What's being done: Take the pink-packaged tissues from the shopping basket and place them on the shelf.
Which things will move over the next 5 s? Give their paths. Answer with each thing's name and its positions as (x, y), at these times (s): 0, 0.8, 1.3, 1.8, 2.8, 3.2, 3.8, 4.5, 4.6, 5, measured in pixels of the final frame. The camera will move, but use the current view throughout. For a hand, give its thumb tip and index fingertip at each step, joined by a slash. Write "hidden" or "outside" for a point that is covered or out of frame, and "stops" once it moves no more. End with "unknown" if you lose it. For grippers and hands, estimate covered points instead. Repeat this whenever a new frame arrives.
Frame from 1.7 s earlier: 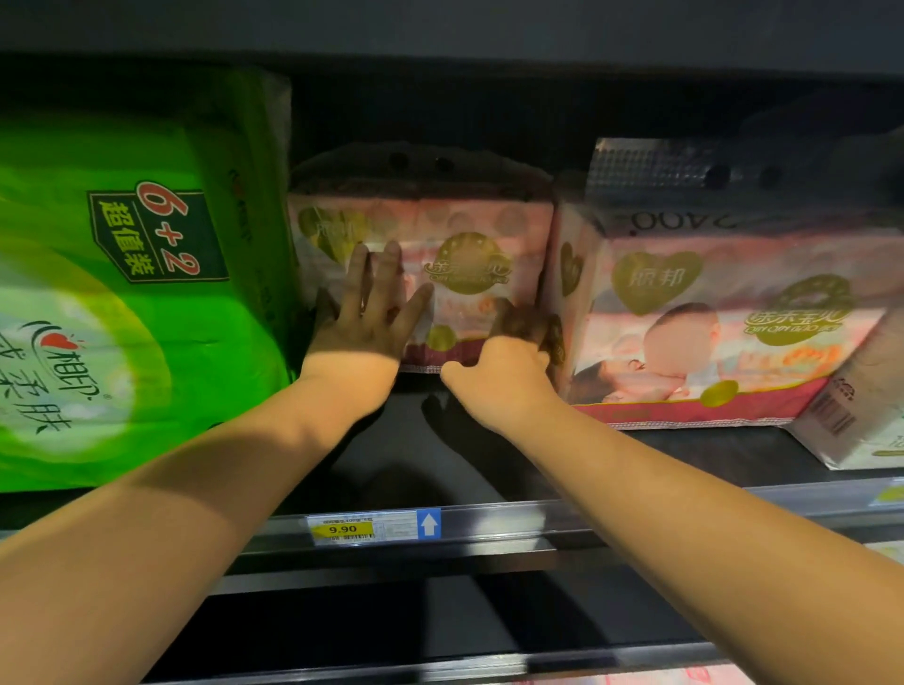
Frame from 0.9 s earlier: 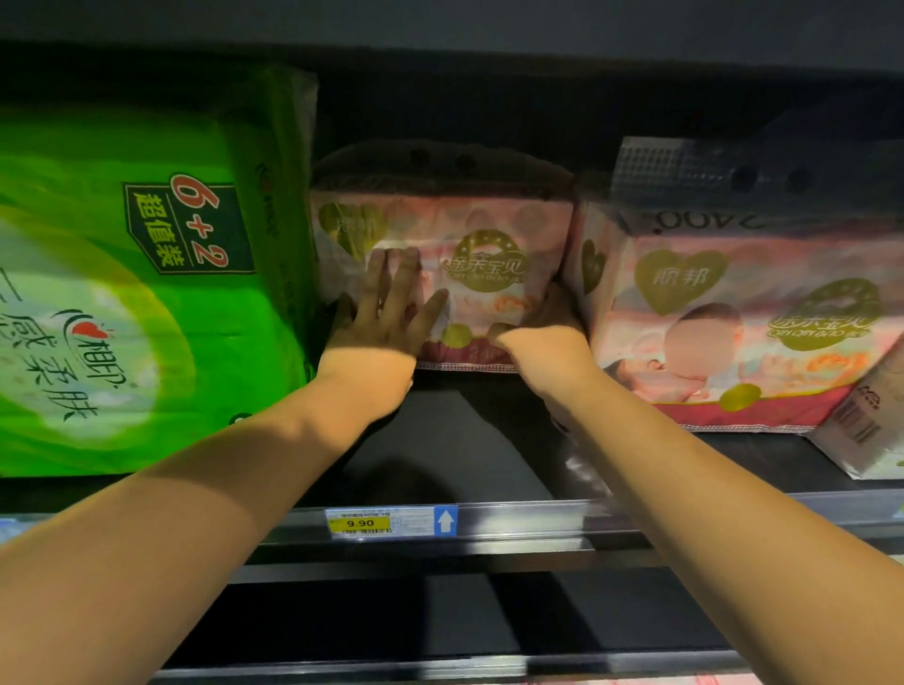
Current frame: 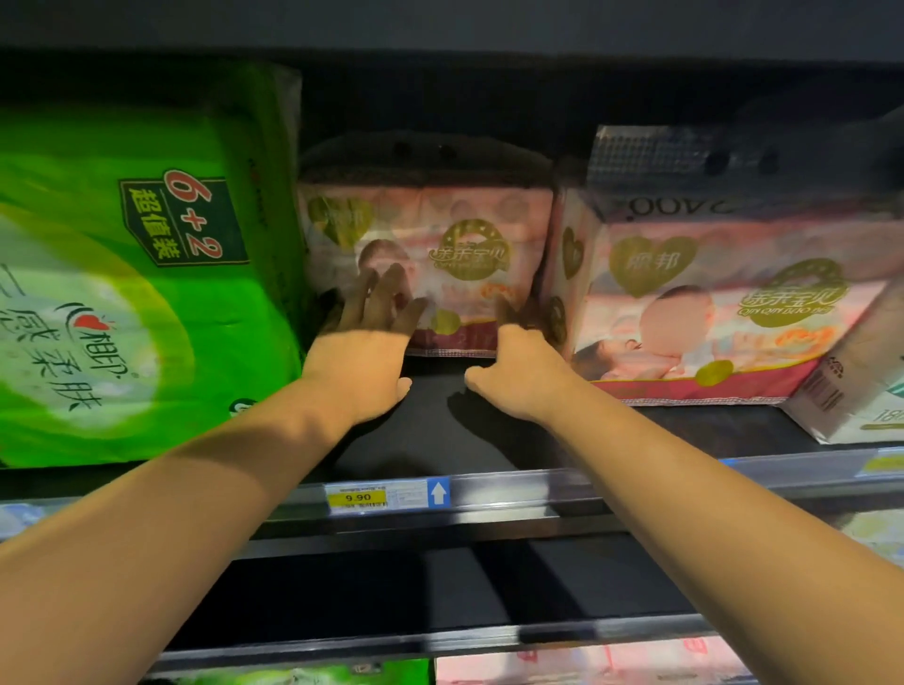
pink baby-print tissue pack: (427, 266) (358, 307) stops
left hand: (410, 377)/(421, 294) (472, 596)/(500, 479) outside outside outside outside outside outside outside outside
right hand: (469, 368)/(492, 362) (551, 593)/(611, 514) outside outside outside outside outside outside outside outside

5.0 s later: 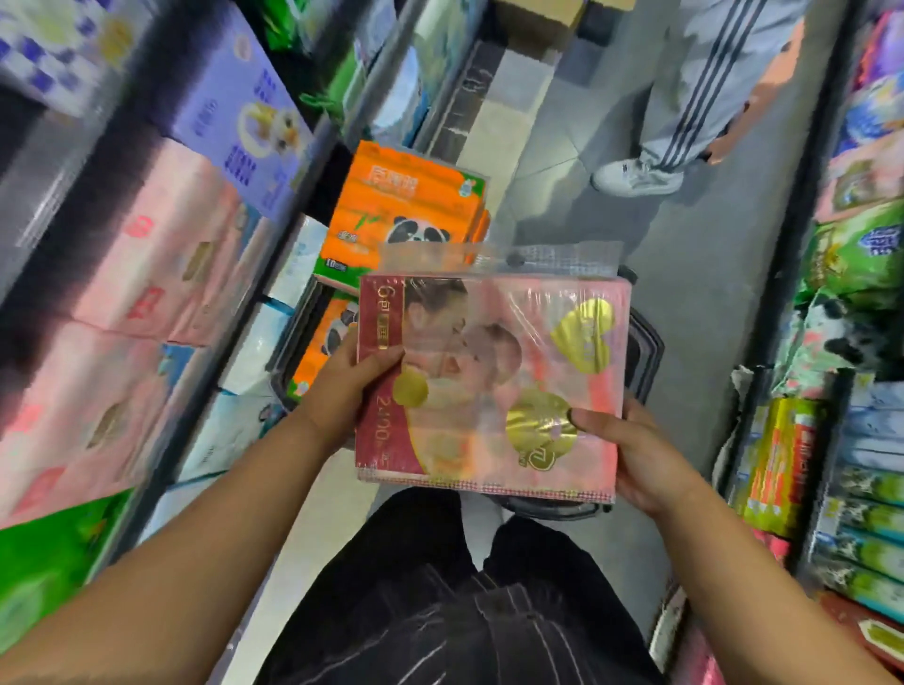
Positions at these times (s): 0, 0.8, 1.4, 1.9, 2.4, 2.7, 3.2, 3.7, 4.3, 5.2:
pink baby-print tissue pack: (490, 384) (180, 661) hidden hidden hidden hidden hidden hidden hidden hidden
left hand: (402, 350)/(401, 328) outside unknown
right hand: (566, 425)/(565, 378) (303, 607)/(266, 500) unknown

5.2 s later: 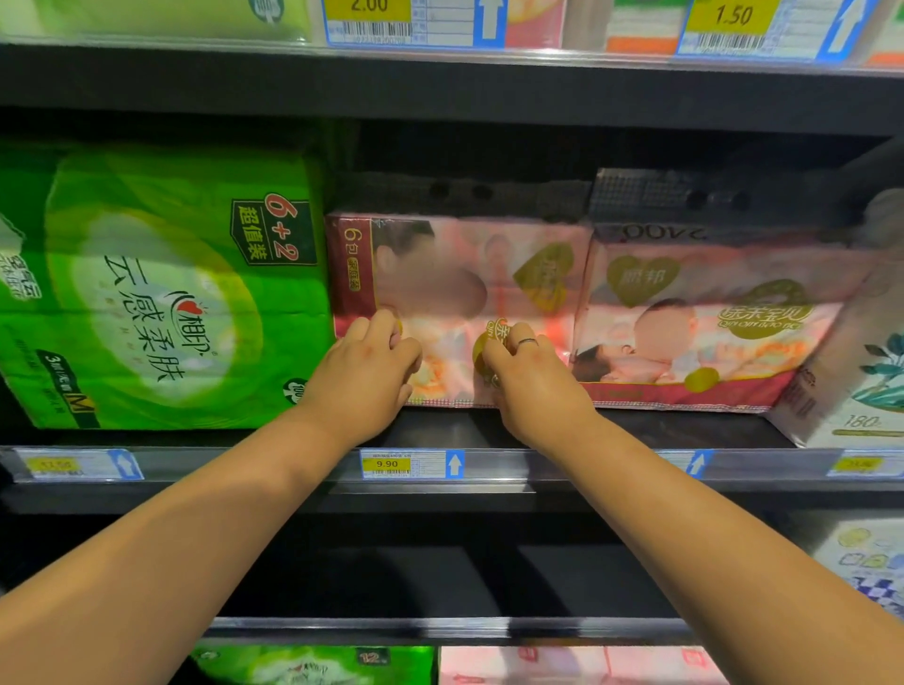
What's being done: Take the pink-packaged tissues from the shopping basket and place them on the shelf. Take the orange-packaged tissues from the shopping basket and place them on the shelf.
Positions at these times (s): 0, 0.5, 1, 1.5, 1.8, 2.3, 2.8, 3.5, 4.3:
left hand: (401, 396)/(402, 370) (430, 405)/(427, 351) (485, 534)/(485, 434) outside outside outside outside outside outside
right hand: (518, 388)/(489, 354) (480, 406)/(499, 369) (530, 535)/(564, 457) outside outside outside outside outside outside

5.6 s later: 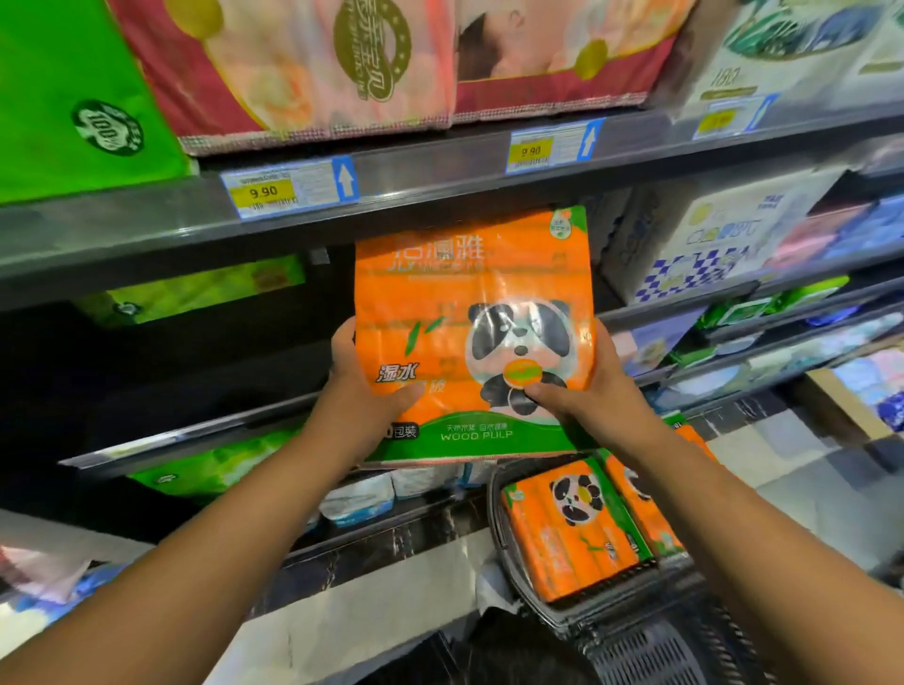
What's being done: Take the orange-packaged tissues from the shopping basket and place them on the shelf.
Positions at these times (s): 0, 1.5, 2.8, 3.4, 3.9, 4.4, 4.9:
orange panda tissue pack: (476, 336) (488, 269) (485, 216) (494, 203) (498, 185) (500, 177) (496, 172)
left hand: (421, 384)/(371, 317) (451, 318)/(405, 280) (456, 289)/(418, 264) (459, 273)/(425, 241) (472, 246)/(463, 236) (461, 246)/(436, 209) (462, 257)/(456, 223)
right hand: (530, 388)/(560, 313) (526, 304)/(535, 262) (523, 281)/(539, 271) (505, 281)/(498, 252) (505, 273)/(496, 238) (497, 262)/(492, 231) (505, 250)/(497, 219)

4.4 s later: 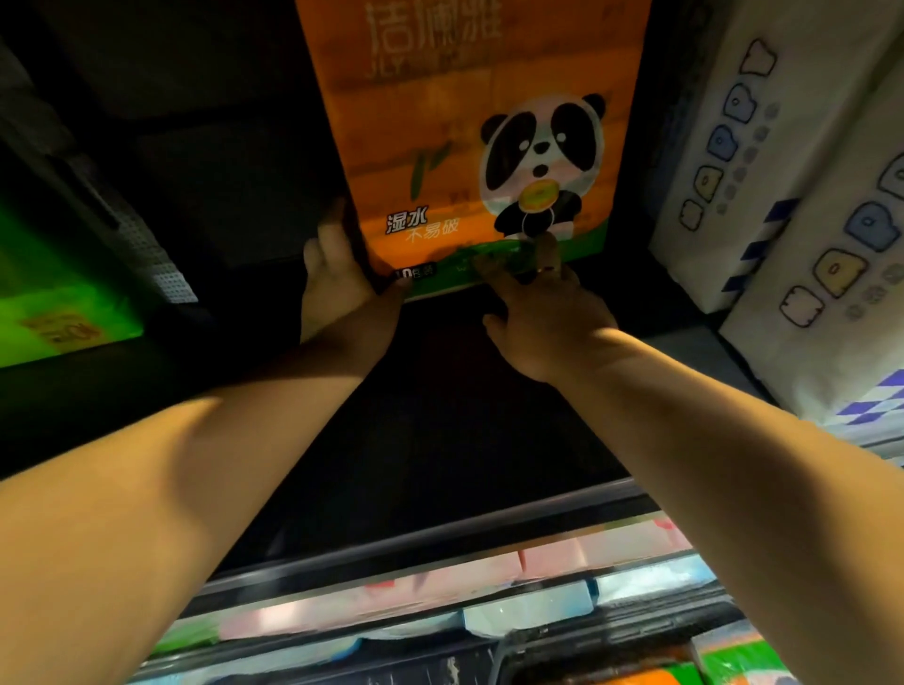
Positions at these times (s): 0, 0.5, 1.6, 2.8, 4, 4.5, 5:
orange panda tissue pack: (477, 120) (475, 114) (504, 158) stops
orange panda tissue pack: (636, 678) (636, 678) (636, 678) outside outside outside outside
left hand: (405, 275)/(350, 201) (419, 297)/(407, 230) (437, 471)/(443, 346) outside outside outside unknown
right hand: (488, 307)/(482, 246) (508, 283)/(492, 221) (538, 475)/(557, 367) outside outside outside unknown

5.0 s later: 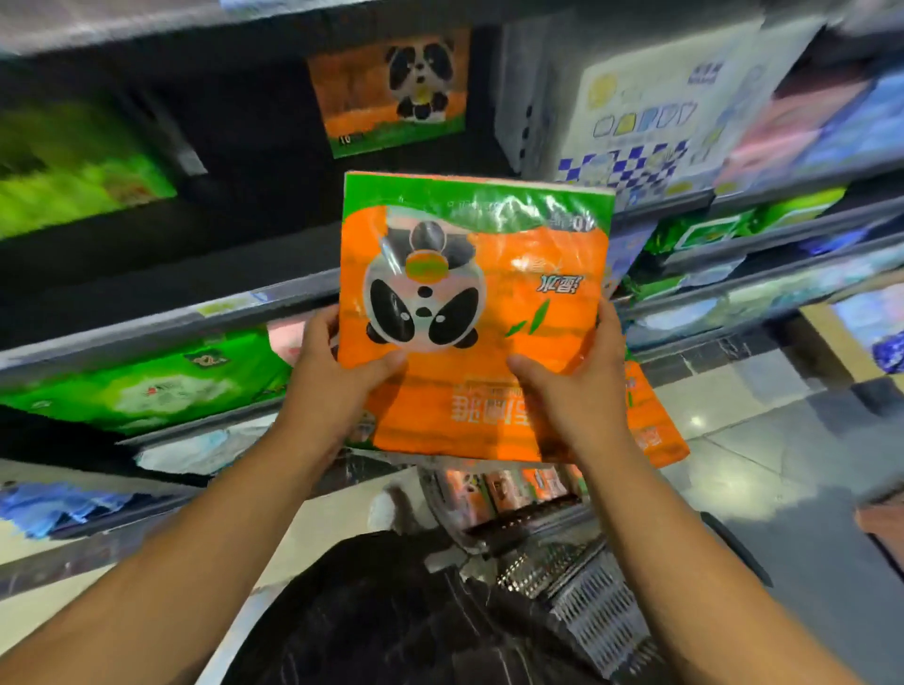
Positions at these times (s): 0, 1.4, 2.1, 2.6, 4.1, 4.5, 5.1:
orange panda tissue pack: (473, 318) (378, 150) (390, 140) (395, 137) (398, 111) (397, 104) (396, 93)
left hand: (400, 346)/(352, 302) (338, 189)/(285, 147) (359, 185)/(301, 142) (370, 204)/(324, 173) (377, 197)/(397, 177) unknown
right hand: (504, 355)/(587, 290) (435, 205)/(490, 107) (437, 175)/(480, 137) (442, 194)/(489, 145) (454, 181)/(475, 156) unknown

